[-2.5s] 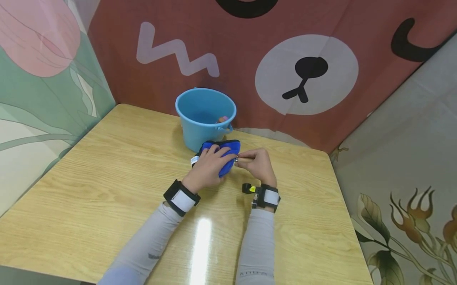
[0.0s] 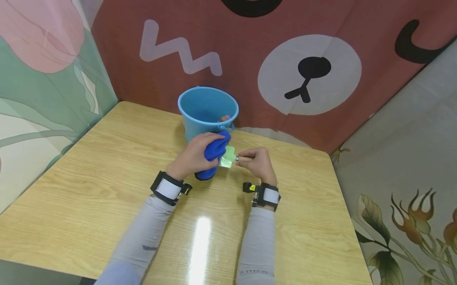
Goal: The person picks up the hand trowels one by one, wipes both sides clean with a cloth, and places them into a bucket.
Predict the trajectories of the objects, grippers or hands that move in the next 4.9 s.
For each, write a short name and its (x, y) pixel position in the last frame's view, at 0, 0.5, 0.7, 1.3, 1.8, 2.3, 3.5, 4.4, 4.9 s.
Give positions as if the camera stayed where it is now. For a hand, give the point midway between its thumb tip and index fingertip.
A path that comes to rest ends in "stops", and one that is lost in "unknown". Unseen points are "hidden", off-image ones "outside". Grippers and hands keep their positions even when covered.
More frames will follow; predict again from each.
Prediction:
blue cloth with black trim: (214, 152) (223, 152) (226, 153) (226, 153) (224, 152) (218, 153) (221, 151) (228, 153) (226, 153)
light green hand trowel: (230, 158) (236, 156) (239, 160) (238, 160) (238, 159) (238, 156) (237, 157) (243, 158) (241, 158)
left hand: (223, 151) (234, 163) (236, 167) (232, 164) (229, 162) (221, 155) (224, 149) (239, 165) (236, 166)
right hand: (239, 159) (238, 158) (241, 158) (242, 159) (243, 158) (248, 158) (247, 160) (243, 157) (242, 158)

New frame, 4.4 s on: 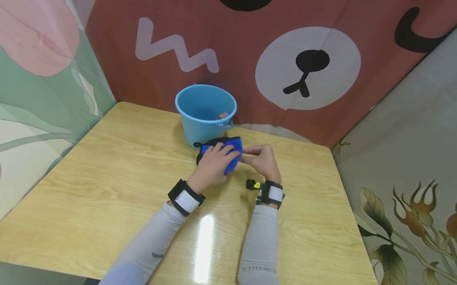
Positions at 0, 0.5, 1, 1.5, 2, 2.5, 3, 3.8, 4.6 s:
blue cloth with black trim: (226, 151) (225, 151) (219, 150) (217, 149) (206, 147) (209, 145) (224, 154) (224, 154) (218, 154)
light green hand trowel: (242, 155) (240, 156) (237, 154) (235, 153) (235, 150) (232, 155) (235, 156) (238, 157) (233, 156)
left hand: (238, 163) (235, 164) (229, 161) (220, 155) (209, 148) (215, 145) (231, 156) (233, 164) (225, 161)

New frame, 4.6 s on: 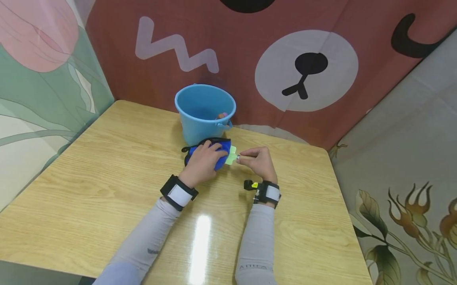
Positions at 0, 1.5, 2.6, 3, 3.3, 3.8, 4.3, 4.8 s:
blue cloth with black trim: (217, 154) (212, 152) (217, 155) (217, 155) (216, 154) (213, 149) (211, 147) (204, 142)
light green hand trowel: (232, 156) (236, 141) (224, 142) (224, 143) (225, 142) (231, 146) (235, 150) (240, 147)
left hand: (224, 161) (210, 145) (216, 146) (216, 145) (215, 143) (213, 141) (209, 141) (199, 139)
right hand: (240, 158) (248, 148) (237, 148) (236, 149) (236, 149) (242, 153) (247, 156) (252, 154)

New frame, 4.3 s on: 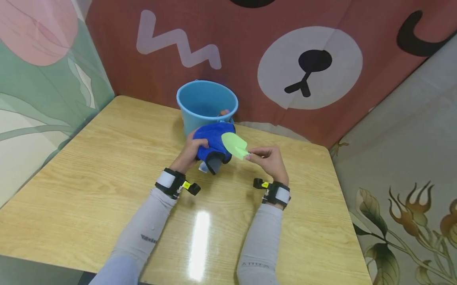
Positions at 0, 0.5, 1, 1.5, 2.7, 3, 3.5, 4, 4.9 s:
blue cloth with black trim: (214, 144) (207, 140) (210, 142) (214, 149) (210, 149) (207, 147) (205, 143) stops
light green hand trowel: (238, 148) (242, 145) (244, 139) (232, 137) (224, 142) (226, 143) (228, 144) (233, 146) (237, 142)
left hand: (211, 139) (202, 136) (207, 137) (214, 141) (211, 139) (208, 138) (203, 137) (200, 137) (203, 139)
right hand: (249, 154) (254, 152) (255, 147) (245, 143) (238, 149) (239, 150) (241, 150) (244, 152) (249, 148)

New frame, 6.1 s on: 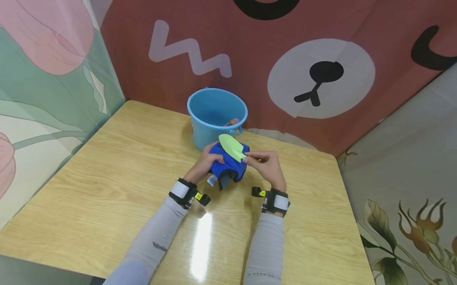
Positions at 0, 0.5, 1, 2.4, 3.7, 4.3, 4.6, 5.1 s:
blue cloth with black trim: (228, 163) (225, 160) (220, 155) (220, 148) (235, 165) (235, 165) (231, 161) (226, 157)
light green hand trowel: (235, 150) (235, 151) (238, 152) (251, 156) (238, 149) (238, 149) (240, 150) (242, 151)
left hand: (229, 151) (225, 150) (221, 146) (216, 143) (234, 154) (234, 154) (230, 151) (226, 148)
right hand: (247, 157) (247, 158) (249, 159) (262, 162) (251, 154) (250, 156) stops

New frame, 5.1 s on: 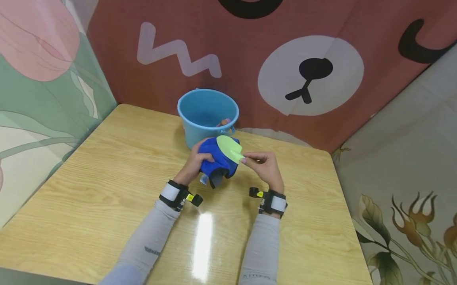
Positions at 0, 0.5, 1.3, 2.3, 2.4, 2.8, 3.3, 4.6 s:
blue cloth with black trim: (217, 158) (212, 153) (209, 150) (222, 161) (222, 161) (225, 165) (222, 166) (200, 147)
light green hand trowel: (233, 151) (235, 152) (242, 155) (237, 149) (235, 149) (228, 151) (226, 153) (248, 160)
left hand: (217, 149) (211, 145) (206, 144) (221, 151) (222, 152) (224, 153) (222, 153) (198, 138)
right hand: (245, 158) (246, 158) (253, 162) (250, 156) (248, 155) (241, 156) (239, 159) (259, 167)

